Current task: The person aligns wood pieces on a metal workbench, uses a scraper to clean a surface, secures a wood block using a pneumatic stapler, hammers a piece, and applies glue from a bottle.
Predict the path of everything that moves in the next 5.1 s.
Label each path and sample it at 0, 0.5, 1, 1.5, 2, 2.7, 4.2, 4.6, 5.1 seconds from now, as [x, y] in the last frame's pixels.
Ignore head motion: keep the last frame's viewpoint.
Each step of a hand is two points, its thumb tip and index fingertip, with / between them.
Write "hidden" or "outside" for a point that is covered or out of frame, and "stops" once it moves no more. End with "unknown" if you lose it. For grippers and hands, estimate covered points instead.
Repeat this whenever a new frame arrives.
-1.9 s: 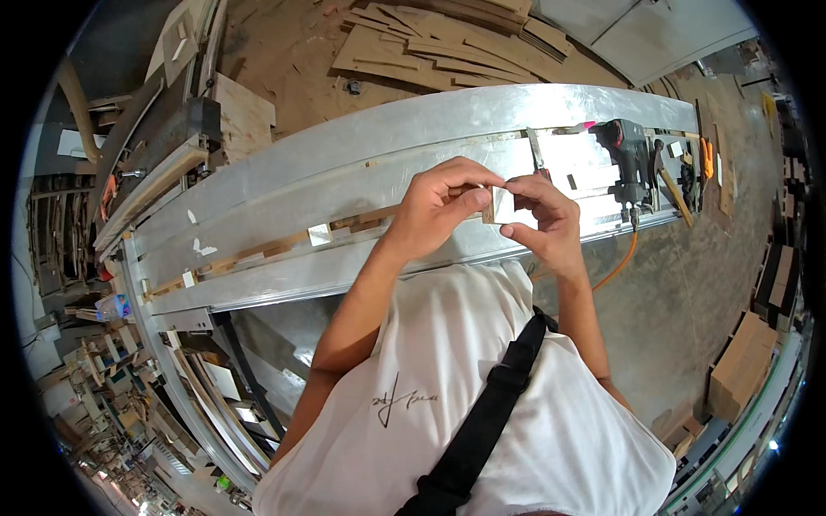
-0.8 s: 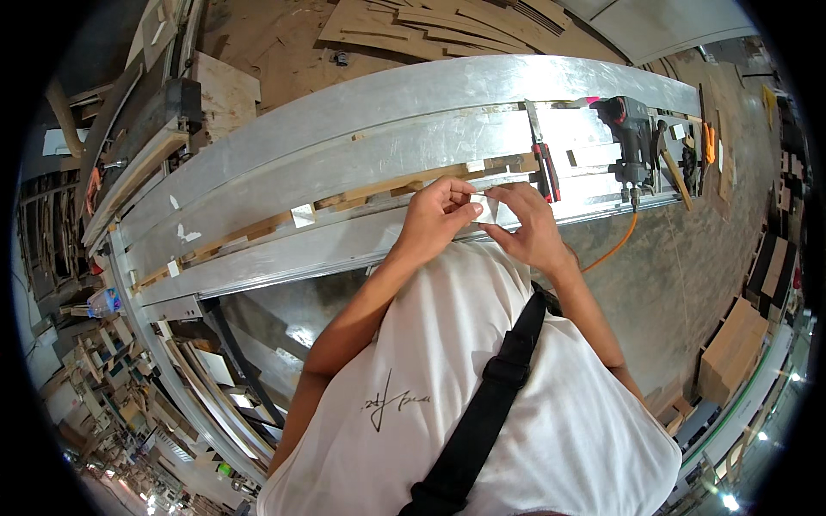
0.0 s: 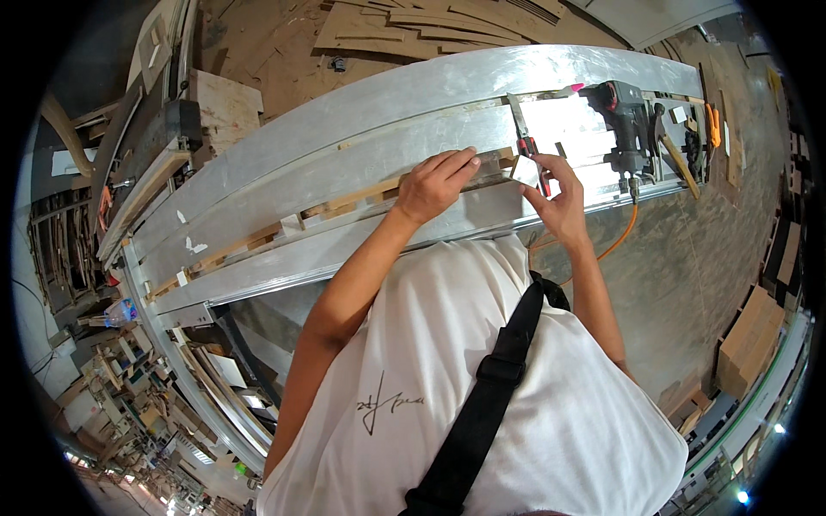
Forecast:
small white-faced wood block: [525, 172] [542, 170] [490, 164] stops
left hand: [467, 170]/[477, 160] [461, 171]/[457, 164] [457, 174]/[457, 157] [456, 175]/[459, 156] [457, 175]/[462, 156] [480, 183]/[473, 156] [439, 179]/[438, 171] stops
right hand: [526, 188]/[535, 159] [541, 188]/[551, 161] [501, 180]/[495, 149] [492, 181]/[485, 150] [499, 181]/[485, 148] stops

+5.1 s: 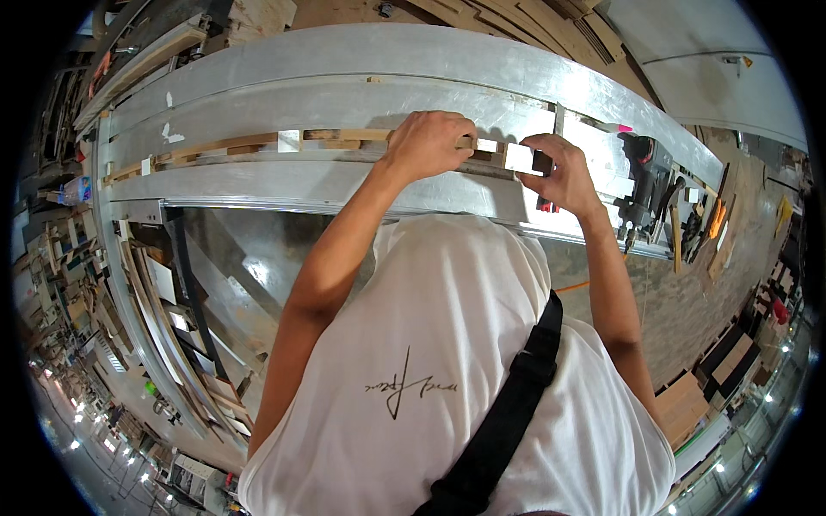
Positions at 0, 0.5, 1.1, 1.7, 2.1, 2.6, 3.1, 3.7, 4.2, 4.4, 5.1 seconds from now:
small white-faced wood block: [519, 157] [518, 166] [513, 174] [514, 175] [514, 173] [515, 169] [513, 169] [514, 169] [514, 170] [513, 169] [507, 168]
long wooden board with blocks: [330, 137] [342, 140] [375, 124] [385, 120] [388, 120] [390, 118] [394, 116] [394, 114] [391, 116] [389, 116] [404, 114]
left hand: [468, 151]/[470, 139] [506, 186]/[511, 146] [492, 182]/[502, 154] [492, 183]/[505, 152] [495, 185]/[510, 148] [493, 179]/[509, 148] [492, 178]/[509, 146] [495, 177]/[510, 145] [492, 180]/[509, 146] stops
right hand: [527, 178]/[527, 144] [527, 184]/[527, 152] [525, 184]/[526, 153] [527, 186]/[525, 155] [527, 185]/[525, 154] [531, 187]/[532, 145] [529, 187]/[528, 149] [530, 185]/[530, 149] [529, 186]/[529, 150] [530, 184]/[530, 149] [636, 179]/[666, 179]

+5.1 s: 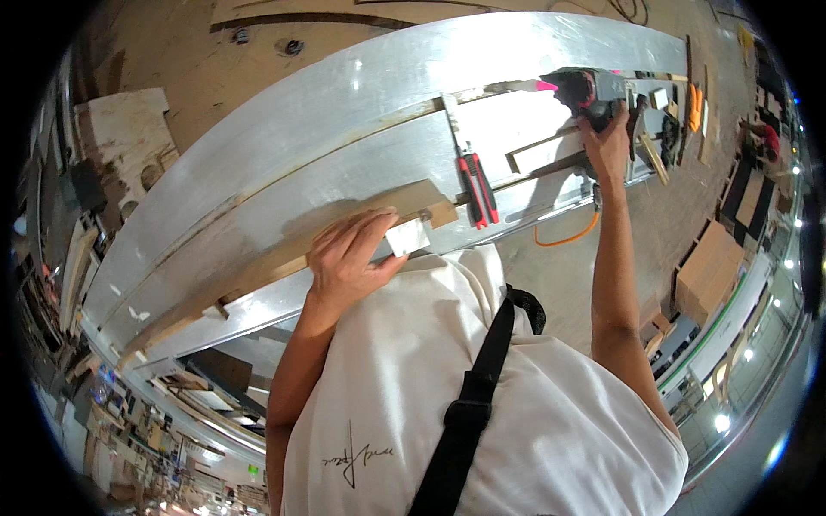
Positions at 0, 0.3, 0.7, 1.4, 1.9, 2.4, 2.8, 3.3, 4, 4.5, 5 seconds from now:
small white-faced wood block: [408, 236] [411, 233] [413, 232] [415, 237] [414, 239] [414, 240] [416, 239] [415, 236] [402, 201] [402, 210] [419, 240]
long wooden board with blocks: [275, 262] [260, 274] [258, 273] [263, 268] [263, 268] [264, 269] [263, 268] [262, 265] [246, 285] [246, 296] [252, 312]
gray pneumatic stapler: [595, 107] [613, 110] [666, 167] [523, 299] [497, 295] [490, 294] [492, 295] [500, 290] [631, 140] [592, 121] [593, 128]
left hand: [394, 248]/[392, 217] [399, 242]/[392, 214] [402, 243]/[395, 214] [402, 253]/[394, 218] [409, 252]/[395, 216] [407, 255]/[396, 215] [406, 255]/[395, 217] [406, 254]/[397, 215] [403, 222]/[387, 188] [400, 231]/[388, 199] [404, 257]/[398, 231]
right hand: [583, 118]/[621, 102] [606, 124]/[634, 103] [665, 175]/[669, 172] [530, 359]/[551, 293] [506, 355]/[509, 275] [501, 357]/[513, 274] [504, 363]/[520, 275] [506, 353]/[510, 280] [614, 144]/[633, 136] [580, 127]/[617, 111] [422, 257]/[416, 222]

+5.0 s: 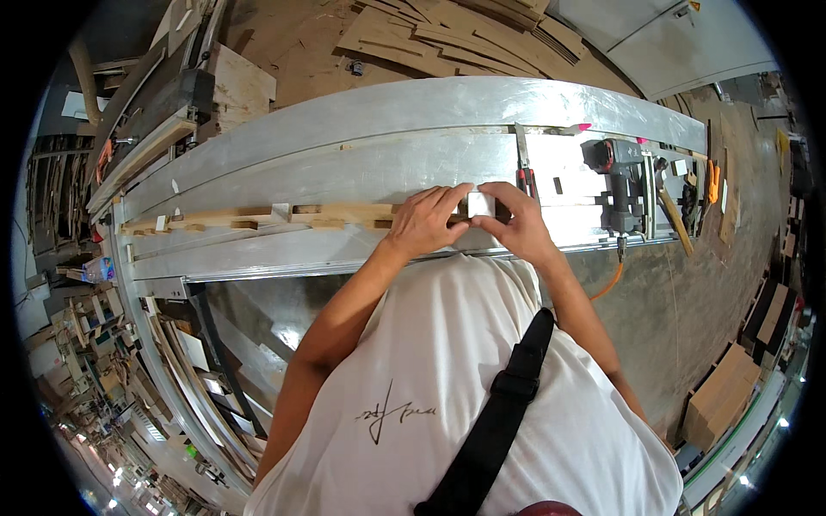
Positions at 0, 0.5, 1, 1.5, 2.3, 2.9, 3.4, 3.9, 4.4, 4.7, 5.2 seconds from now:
small white-faced wood block: [480, 205] [508, 224] [479, 236] [479, 235] [478, 246] [478, 250] [481, 229] [480, 177] [469, 152] [473, 151] [491, 135]
long wooden board with blocks: [320, 215] [324, 227] [319, 227] [319, 225] [338, 217] [338, 219] [324, 218] [319, 203] [316, 195] stops
left hand: [463, 221]/[468, 189] [456, 235]/[456, 220] [455, 234]/[461, 219] [466, 252]/[469, 218] [457, 255]/[464, 225] [457, 258]/[463, 229] [460, 242]/[467, 211] [460, 202]/[466, 169] [458, 179]/[463, 149] [458, 178]/[463, 149] [459, 171]/[457, 146]
right hand: [479, 220]/[482, 190] [505, 238]/[512, 212] [476, 252]/[484, 221] [476, 253]/[481, 220] [490, 259]/[486, 226] [489, 261]/[486, 232] [492, 242]/[489, 211] [491, 196]/[486, 185] [480, 160]/[478, 159] [481, 157]/[476, 158] [495, 144]/[491, 154]

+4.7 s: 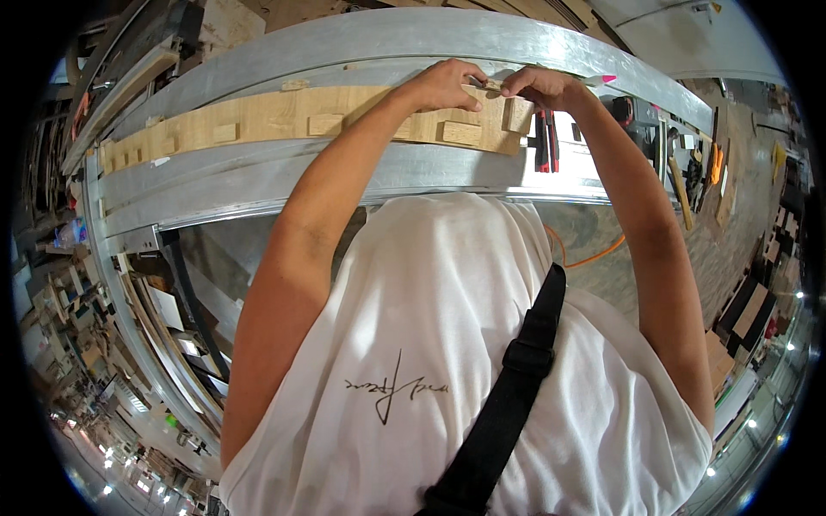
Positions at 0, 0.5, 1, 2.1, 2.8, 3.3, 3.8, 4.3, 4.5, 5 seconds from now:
small white-faced wood block: [494, 85] [517, 70] [523, 70] [517, 118] [507, 122] [511, 121] [512, 125] [508, 125] stops
long wooden board with blocks: [318, 114] [318, 106] [320, 105] [334, 101] [343, 94] [339, 97] [334, 98] [344, 94] [350, 87] [361, 89]
left hand: [477, 110]/[483, 82] [481, 100]/[480, 75] [480, 99]/[497, 77] [506, 138]/[505, 103] [506, 146]/[495, 102] [498, 141]/[496, 100] [498, 138]/[496, 102] [490, 139]/[496, 104] [493, 138]/[495, 103] [479, 141]/[492, 112]
right hand: [503, 91]/[495, 94] [521, 79]/[513, 91] [529, 72]/[515, 84] [524, 136]/[527, 92] [523, 140]/[518, 106] [523, 140]/[513, 103] [536, 139]/[513, 104] [516, 141]/[520, 106] stops

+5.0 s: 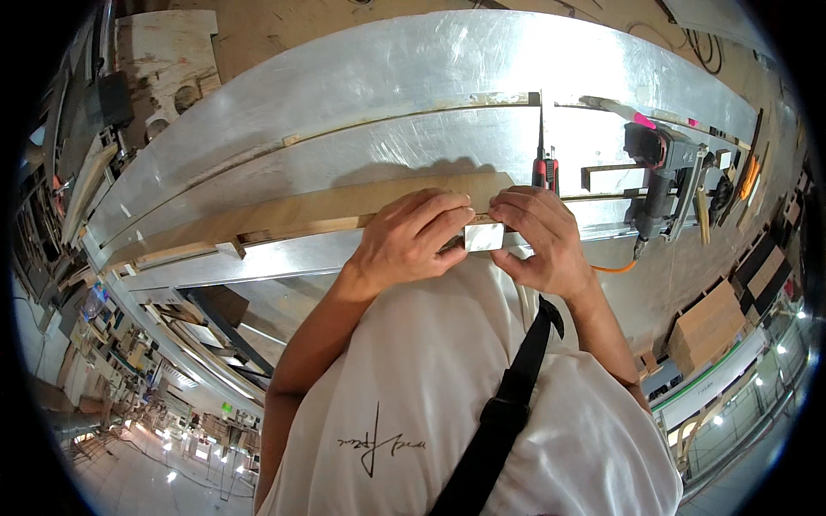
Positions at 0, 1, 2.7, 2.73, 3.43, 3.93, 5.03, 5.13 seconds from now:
small white-faced wood block: [484, 236] [484, 237] [589, 217] [590, 217] [590, 210] [586, 193] [588, 186] [588, 186]
long wooden board with blocks: [299, 215] [307, 207] [283, 241] [283, 241] [280, 237] [324, 229] [353, 219] [352, 219]
left hand: [452, 239]/[465, 214] [463, 238]/[473, 208] [463, 197]/[470, 184] [465, 197]/[471, 184] [490, 204]/[470, 188] [462, 214]/[469, 193] [458, 214]/[475, 197] [466, 217]/[478, 198]
right hand: [498, 244]/[495, 212] [498, 252]/[499, 215] [604, 232]/[582, 220] [604, 233]/[581, 221] [601, 228]/[584, 213] [592, 208]/[577, 191] stops

